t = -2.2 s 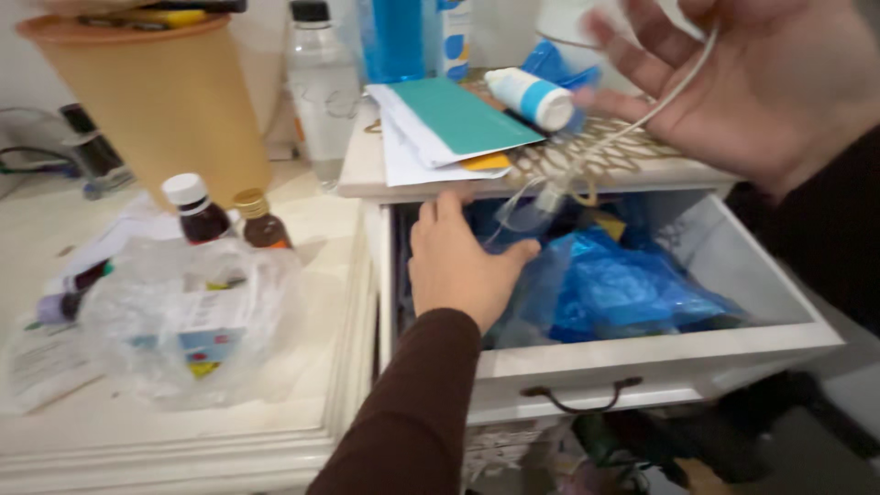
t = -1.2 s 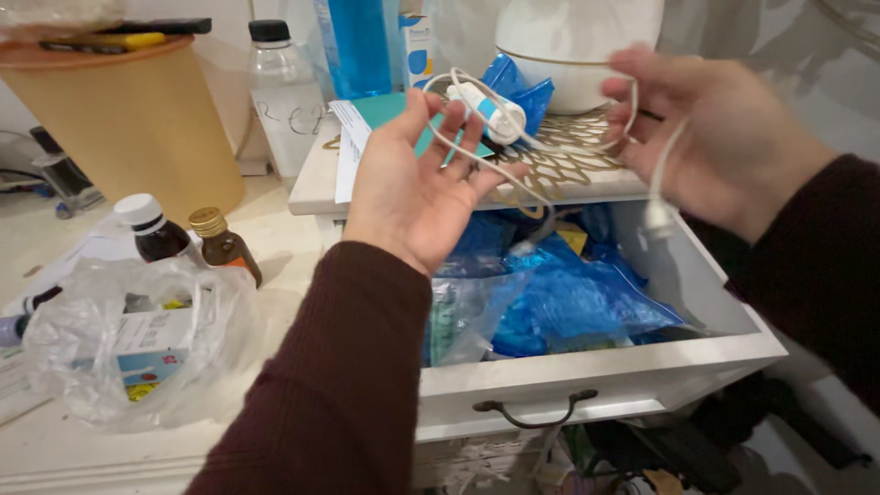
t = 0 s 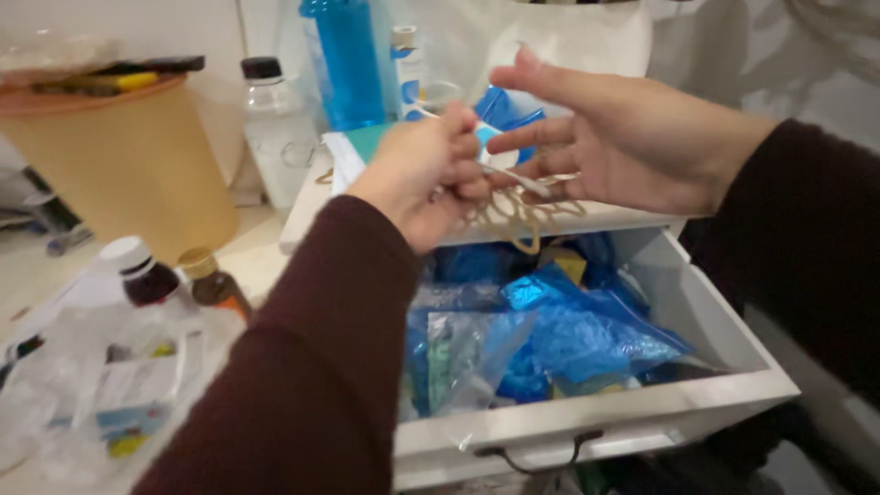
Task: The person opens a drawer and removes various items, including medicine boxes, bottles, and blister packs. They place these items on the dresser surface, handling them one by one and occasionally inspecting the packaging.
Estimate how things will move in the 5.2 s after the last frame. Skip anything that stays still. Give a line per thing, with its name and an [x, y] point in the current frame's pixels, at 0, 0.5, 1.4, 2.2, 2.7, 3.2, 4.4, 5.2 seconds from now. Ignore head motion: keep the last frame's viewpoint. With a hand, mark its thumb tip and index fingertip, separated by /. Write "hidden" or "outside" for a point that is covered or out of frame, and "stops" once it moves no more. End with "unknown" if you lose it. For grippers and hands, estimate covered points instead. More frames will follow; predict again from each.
white charging cable: [467, 144] [440, 143] [413, 148] stops
clear zip bag of white sachets: [401, 292] [401, 292] [398, 340] [433, 331] [463, 241] [597, 153] [598, 166] [598, 166]
white Acitral medicine pack: hidden hidden hidden hidden hidden [409, 368] [401, 312] [489, 314]
left hand: [469, 108]/[472, 127] [424, 83]/[396, 108] [289, 267]/[305, 293] [333, 250]/[339, 277] [287, 173]/[366, 209] [347, 180]/[389, 234] [418, 348]/[372, 315] [428, 272]/[444, 315]
right hand: [540, 67]/[497, 98] [481, 184]/[463, 153] [403, 327]/[416, 295] [467, 305]/[493, 312] [536, 191]/[521, 213] [646, 126]/[645, 133] [463, 372]/[475, 374] [546, 291]/[538, 291]

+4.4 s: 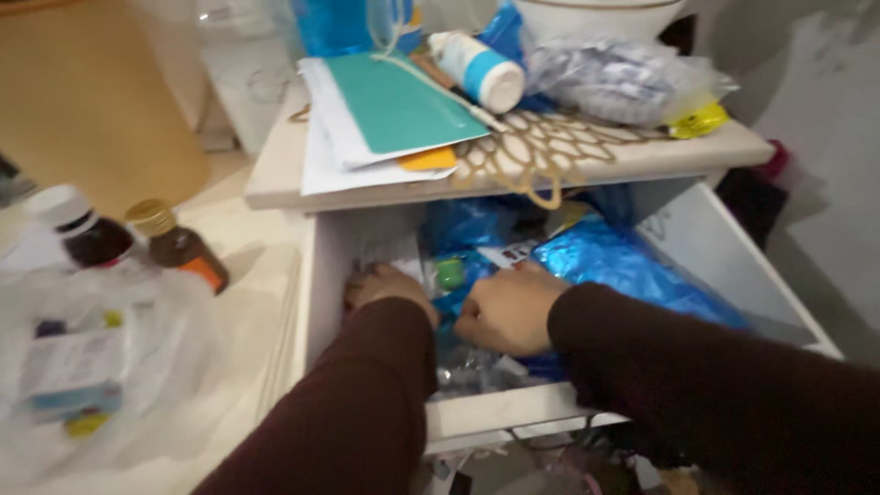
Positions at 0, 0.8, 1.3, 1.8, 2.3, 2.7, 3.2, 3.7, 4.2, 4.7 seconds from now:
white Acitral medicine pack: [399, 264] [500, 268] [587, 216] [397, 187] [407, 203] [437, 186] [181, 115] [336, 233] [446, 269] [485, 172]
left hand: [418, 301]/[368, 267] [431, 221]/[448, 269] [471, 189]/[496, 223] [362, 188]/[369, 179] [306, 211]/[376, 216] [371, 229]/[281, 223] [194, 128]/[240, 119] [88, 256]/[209, 232] [369, 108]/[393, 201] [383, 232]/[402, 231]
right hand: [468, 330]/[480, 330] [567, 244]/[558, 244] [637, 186]/[592, 152] [553, 181]/[527, 161] [550, 183]/[549, 174] [568, 164]/[568, 147] [502, 162]/[469, 173] [471, 216]/[451, 210] [486, 203]/[483, 225] [525, 215]/[496, 212]

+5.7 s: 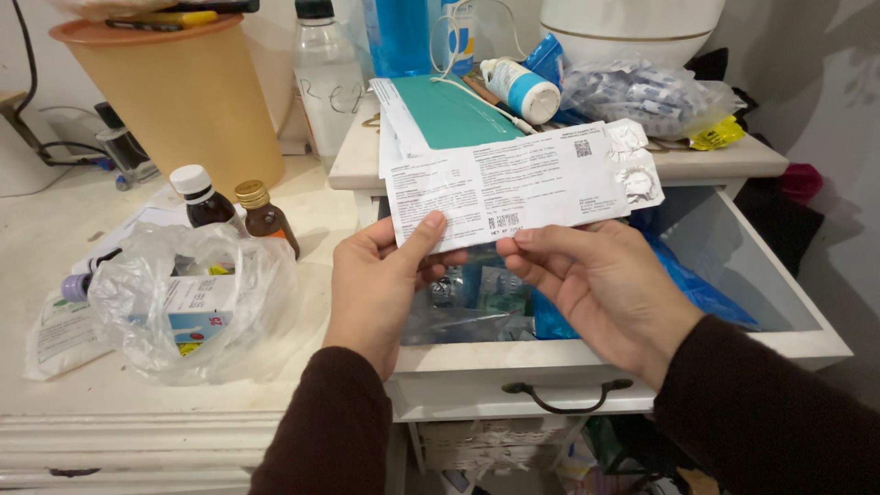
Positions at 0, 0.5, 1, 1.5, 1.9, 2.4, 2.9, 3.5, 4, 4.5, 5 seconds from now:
white Acitral medicine pack: [520, 183] [518, 187] [521, 186] [460, 220] [418, 95] [432, 110] stops
silver foil pill strip: hidden hidden hidden hidden hidden [436, 273] [446, 260] [462, 242] [526, 157] [492, 168] [468, 223]
empty clear plastic bag: [461, 319] [461, 319] [461, 319] [461, 319] [461, 319] [461, 319] [461, 319] [481, 325] [447, 319] stops
left hand: [437, 217]/[451, 221] [439, 218]/[450, 222] [439, 219]/[450, 222] [415, 184]/[433, 177] [346, 102]/[388, 122] [500, 334]/[482, 336] [462, 296]/[445, 288] [464, 212]/[497, 236] [460, 160]/[461, 162] [437, 174]/[432, 171] [476, 204]/[471, 194]
right hand: [533, 230]/[516, 223] [529, 230]/[515, 222] [535, 227]/[522, 222] [549, 202]/[551, 183] [493, 99]/[495, 99] [477, 218]/[463, 214] [516, 327]/[504, 308] [477, 213]/[483, 232] [570, 147]/[563, 151] [536, 171]/[521, 177] [502, 219]/[488, 205]

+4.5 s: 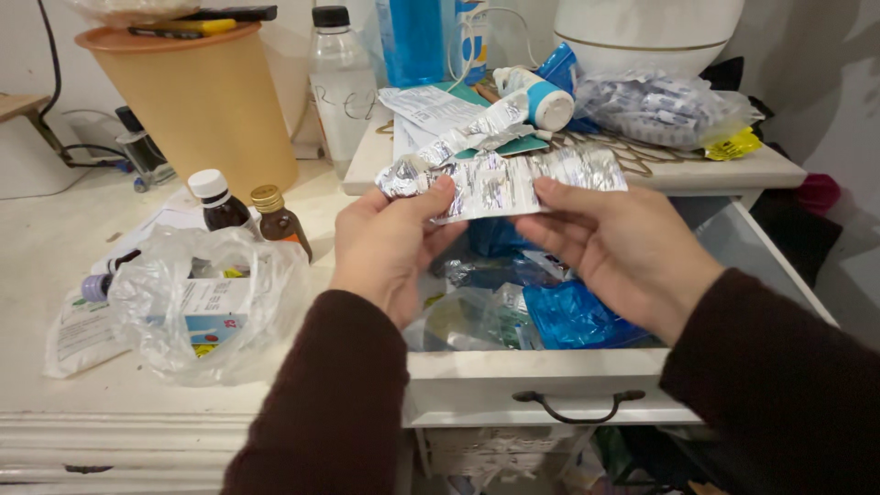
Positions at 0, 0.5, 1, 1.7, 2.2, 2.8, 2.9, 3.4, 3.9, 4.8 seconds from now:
silver foil pill strip: [502, 179] [477, 233] [460, 193] [480, 256] [501, 250] [487, 259] [487, 261] [493, 258] [490, 266] [476, 218]
left hand: [447, 183]/[442, 180] [485, 214]/[480, 203] [410, 174]/[438, 184] [421, 196]/[443, 209] [464, 220]/[476, 235] [427, 236]/[429, 239] [431, 245]/[425, 246] [434, 244]/[421, 247] [487, 220]/[443, 190] [455, 223]/[473, 228]
right hand: [546, 181]/[531, 187] [511, 229]/[497, 214] [507, 195]/[512, 222] [500, 229]/[494, 240] [510, 174]/[508, 185] [532, 262]/[521, 245] [538, 259]/[519, 246] [542, 234]/[527, 228] [518, 228]/[516, 242] [533, 246]/[520, 253]

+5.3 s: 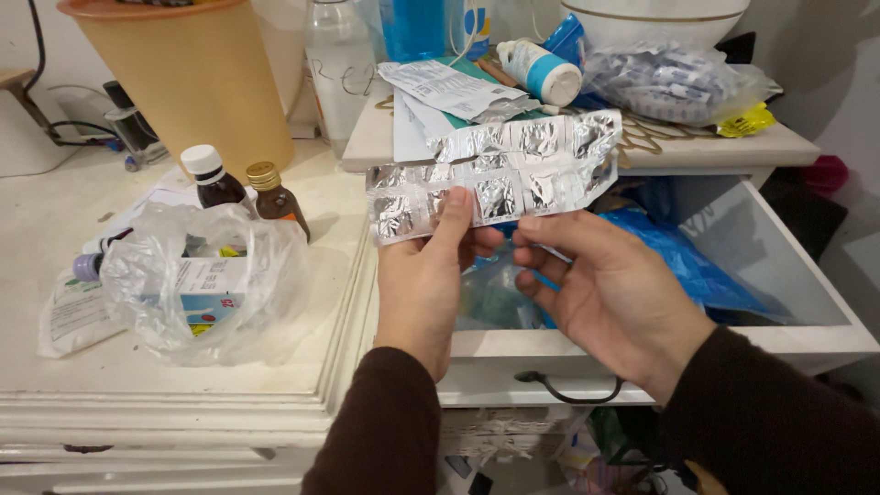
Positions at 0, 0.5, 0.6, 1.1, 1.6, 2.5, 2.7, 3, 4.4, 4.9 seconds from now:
silver foil pill strip: [495, 176] [495, 172] [493, 171] [494, 184] [501, 165] [509, 126] [515, 124] [517, 127] [507, 185] [478, 151]
left hand: [459, 196]/[477, 206] [459, 191]/[476, 201] [451, 188]/[469, 199] [452, 198]/[463, 202] [461, 175]/[479, 184] [411, 141]/[496, 181] [408, 139]/[503, 196] [416, 134]/[510, 197] [491, 182]/[495, 190] [486, 158]/[491, 164]
right hand: [540, 224]/[528, 223] [585, 199]/[557, 211] [585, 196]/[554, 202] [609, 206]/[563, 219] [606, 199]/[561, 198] [624, 175]/[585, 183] [621, 178]/[587, 173] [622, 180]/[596, 189] [578, 192]/[561, 186] [570, 192]/[534, 179]

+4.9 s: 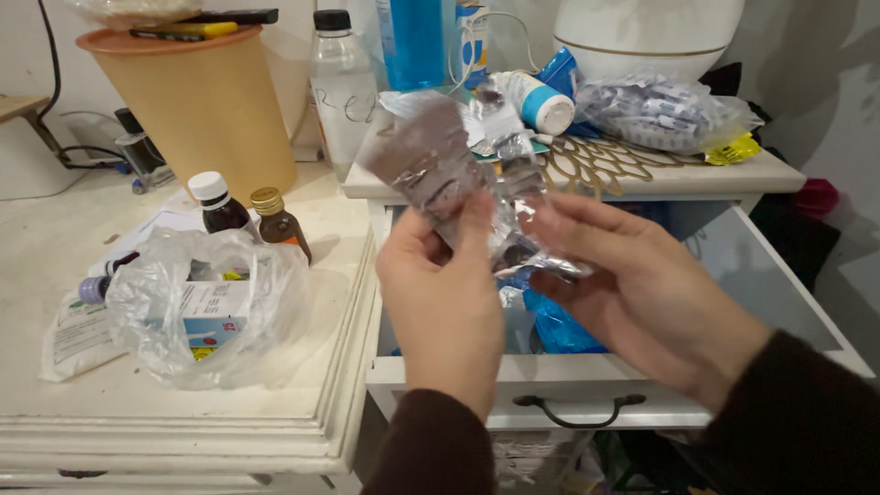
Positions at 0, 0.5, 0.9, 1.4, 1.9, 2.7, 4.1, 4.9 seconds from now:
silver foil pill strip: [474, 186] [447, 201] [453, 211] [500, 203] [500, 189] [470, 223] [315, 264] [142, 272]
left hand: [481, 193]/[487, 197] [459, 205]/[475, 226] [452, 225]/[482, 257] [499, 236]/[504, 255] [512, 245]/[529, 248] [415, 276]/[410, 233] [289, 223]/[310, 242] [147, 273]/[131, 268]
right hand: [562, 223]/[528, 211] [558, 239]/[543, 244] [545, 249]/[536, 267] [532, 261]/[530, 270] [545, 223]/[537, 237] [478, 205]/[481, 192] [364, 161]/[373, 194] [223, 237]/[233, 244]

